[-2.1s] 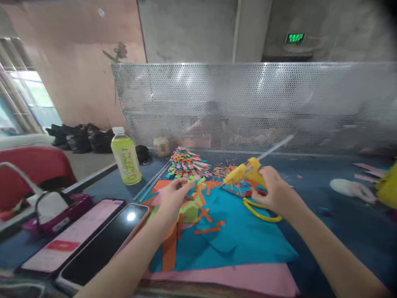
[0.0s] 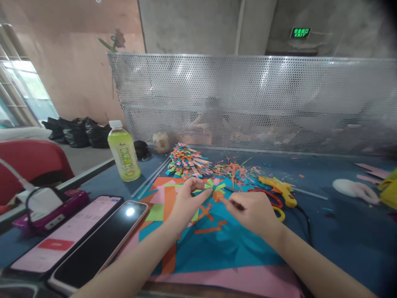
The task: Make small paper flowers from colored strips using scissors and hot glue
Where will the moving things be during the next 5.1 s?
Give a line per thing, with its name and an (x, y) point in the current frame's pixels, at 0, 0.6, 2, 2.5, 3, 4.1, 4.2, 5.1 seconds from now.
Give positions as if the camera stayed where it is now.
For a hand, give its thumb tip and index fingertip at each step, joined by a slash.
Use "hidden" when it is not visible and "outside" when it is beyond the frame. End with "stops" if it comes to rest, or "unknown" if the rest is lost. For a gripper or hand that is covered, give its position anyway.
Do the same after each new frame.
small multicolored paper flower: (215, 187) (219, 192) (221, 190) (221, 192) (219, 191) (227, 198) stops
left hand: (212, 189)/(204, 187) (218, 193)/(210, 189) (220, 194)/(209, 187) (220, 195)/(211, 187) (218, 192)/(208, 186) (217, 195)/(216, 185) (217, 193)/(213, 182) (217, 199)/(221, 184)
right hand: (224, 200)/(235, 211) (225, 199)/(238, 207) (222, 203)/(229, 205) (222, 200)/(228, 204) (229, 190)/(231, 198) (227, 205)/(230, 207) (226, 206)/(230, 209) (227, 208)/(234, 211)

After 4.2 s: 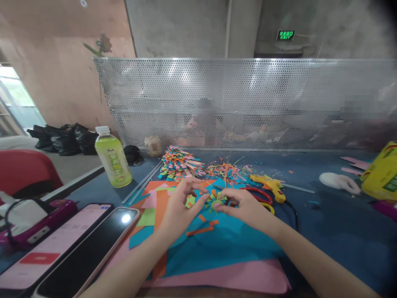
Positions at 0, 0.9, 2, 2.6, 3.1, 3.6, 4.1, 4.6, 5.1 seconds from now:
small multicolored paper flower: (216, 199) (217, 202) (216, 202) (215, 205) (215, 207) (224, 192) (219, 195) (233, 183) (231, 180)
left hand: (206, 195)/(202, 184) (206, 201)/(210, 185) (208, 200)/(210, 185) (208, 203)/(208, 191) (208, 201)/(208, 192) (178, 177)/(180, 170) (213, 205)/(208, 196) (203, 195)/(201, 192) (184, 188)/(180, 178)
right hand: (215, 207)/(220, 209) (216, 209)/(224, 212) (217, 209)/(221, 210) (217, 211)/(220, 213) (216, 213)/(220, 214) (223, 194)/(229, 199) (220, 200)/(223, 202) (231, 184)/(236, 187) (230, 185)/(230, 184)

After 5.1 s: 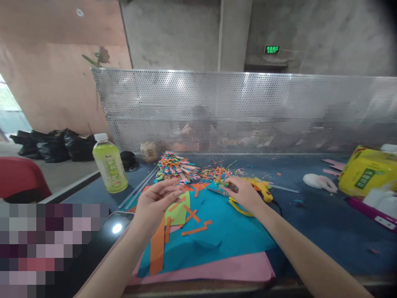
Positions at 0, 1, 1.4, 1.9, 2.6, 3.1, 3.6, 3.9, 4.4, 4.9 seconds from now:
small multicolored paper flower: (223, 183) (210, 210) (210, 210) (210, 210) (210, 210) (210, 210) (210, 216) (199, 199) (196, 195) (200, 201)
left hand: (180, 191)/(176, 181) (195, 194)/(200, 183) (189, 187)/(196, 177) (207, 196)/(206, 191) (202, 184)/(201, 170) (194, 182)/(198, 182) (206, 220)/(206, 199) (198, 201)/(190, 196) (197, 193)/(191, 185) (199, 197)/(197, 188)
right hand: (223, 188)/(223, 187) (215, 203)/(207, 201) (234, 173)/(230, 174) (224, 182)/(216, 178) (206, 206)/(198, 194) (207, 179)/(206, 180) (217, 166)/(214, 165) (299, 124)/(274, 146) (244, 171)/(245, 167) (221, 190)/(220, 185)

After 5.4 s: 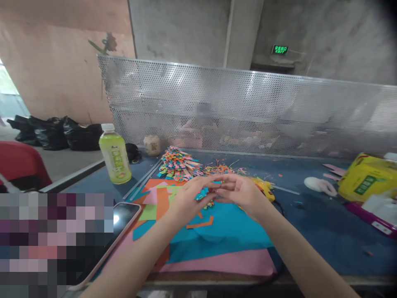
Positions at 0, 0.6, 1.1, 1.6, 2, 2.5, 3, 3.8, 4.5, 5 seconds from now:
small multicolored paper flower: (207, 201) (205, 203) (205, 203) (205, 203) (205, 203) (205, 203) (205, 203) (205, 193) (211, 185) (210, 189)
left hand: (214, 195)/(219, 178) (211, 190)/(206, 170) (203, 181)/(191, 158) (203, 176)/(199, 158) (209, 192)/(220, 175) (192, 180)/(196, 175) (202, 190)/(204, 190) (206, 200)/(203, 177) (208, 192)/(203, 181) (206, 191)/(203, 182)
right hand: (216, 192)/(213, 181) (214, 186)/(215, 185) (229, 185)/(228, 181) (224, 184)/(217, 184) (215, 189)/(211, 189) (258, 198)/(266, 215) (288, 259)/(294, 268) (207, 197)/(208, 180) (211, 187)/(214, 187) (209, 193)/(213, 192)

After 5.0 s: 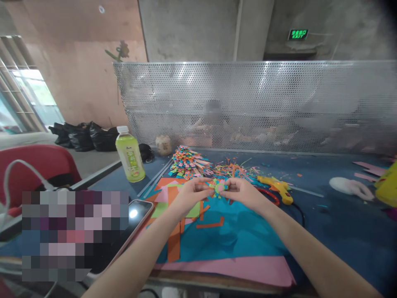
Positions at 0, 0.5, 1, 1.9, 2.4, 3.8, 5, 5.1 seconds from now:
small multicolored paper flower: (219, 189) (219, 189) (219, 191) (224, 205) stops
scissors with yellow and red handles: (268, 196) (268, 196) (268, 196) (268, 196) (268, 196) (268, 196) (248, 188) (248, 188)
narrow orange paper strip: (203, 210) (203, 210) (203, 210) (200, 200) (214, 189) (221, 183) (205, 166) (207, 167)
left hand: (216, 190)/(212, 181) (216, 190)/(213, 180) (212, 181)/(214, 178) (202, 203)/(206, 186) (218, 189)/(215, 177) (216, 194)/(215, 197) (200, 175)/(199, 173) (201, 175)/(200, 174)
right hand: (219, 192)/(223, 191) (218, 192)/(223, 191) (218, 196)/(221, 195) (237, 207)/(227, 203) (214, 196)/(217, 202) (237, 184)/(233, 185) (237, 191)/(242, 186) (237, 191)/(243, 188)

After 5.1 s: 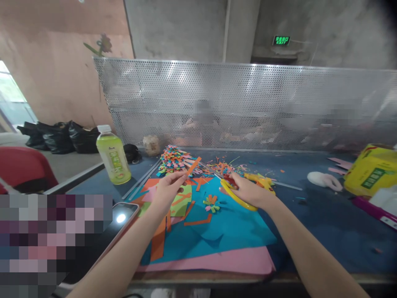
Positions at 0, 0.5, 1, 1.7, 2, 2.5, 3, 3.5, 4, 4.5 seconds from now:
yellow hot glue gun: (261, 180) (261, 180) (261, 180) (261, 180) (261, 180) (259, 178) (246, 157) (225, 160) stops
scissors with yellow and red handles: (231, 185) (232, 181) (238, 177) (234, 179) (234, 190) (233, 197) stops
narrow orange paper strip: (194, 166) (202, 166) (208, 162) (206, 169) (202, 170) (202, 175) (195, 175) stops
left hand: (188, 175)/(187, 174) (197, 172)/(197, 172) (205, 168)/(204, 169) (203, 172)/(202, 174) (201, 176)/(198, 179) (199, 180)/(198, 181) stops
right hand: (223, 189)/(229, 186) (224, 183)/(233, 186) (227, 179)/(230, 184) (229, 181)/(237, 188) (229, 194)/(239, 184) (252, 181)/(263, 181) (245, 166)/(254, 160) (231, 173)/(235, 163) stops

